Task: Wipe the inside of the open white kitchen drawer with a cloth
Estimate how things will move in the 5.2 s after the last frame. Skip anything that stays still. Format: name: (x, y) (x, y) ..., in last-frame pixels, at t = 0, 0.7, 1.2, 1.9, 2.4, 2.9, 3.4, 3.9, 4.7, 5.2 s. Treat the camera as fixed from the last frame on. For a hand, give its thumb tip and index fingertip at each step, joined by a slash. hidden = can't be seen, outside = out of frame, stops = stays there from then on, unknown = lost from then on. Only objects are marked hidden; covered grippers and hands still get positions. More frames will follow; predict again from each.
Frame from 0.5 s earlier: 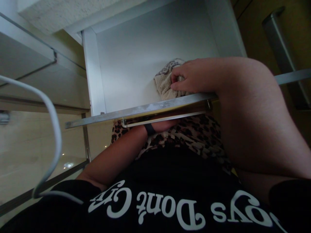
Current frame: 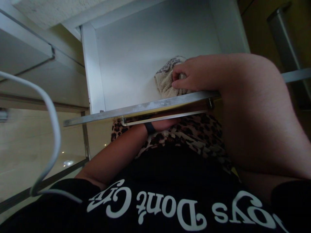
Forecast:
right hand: (175, 85)/(173, 82) (174, 85)/(174, 82) (176, 85)/(176, 82) (173, 85)/(176, 84) (174, 85)/(177, 83) (175, 84)/(176, 83) (177, 84)/(175, 83) (175, 85)/(175, 80) (175, 85)/(174, 81) (175, 85)/(179, 77)

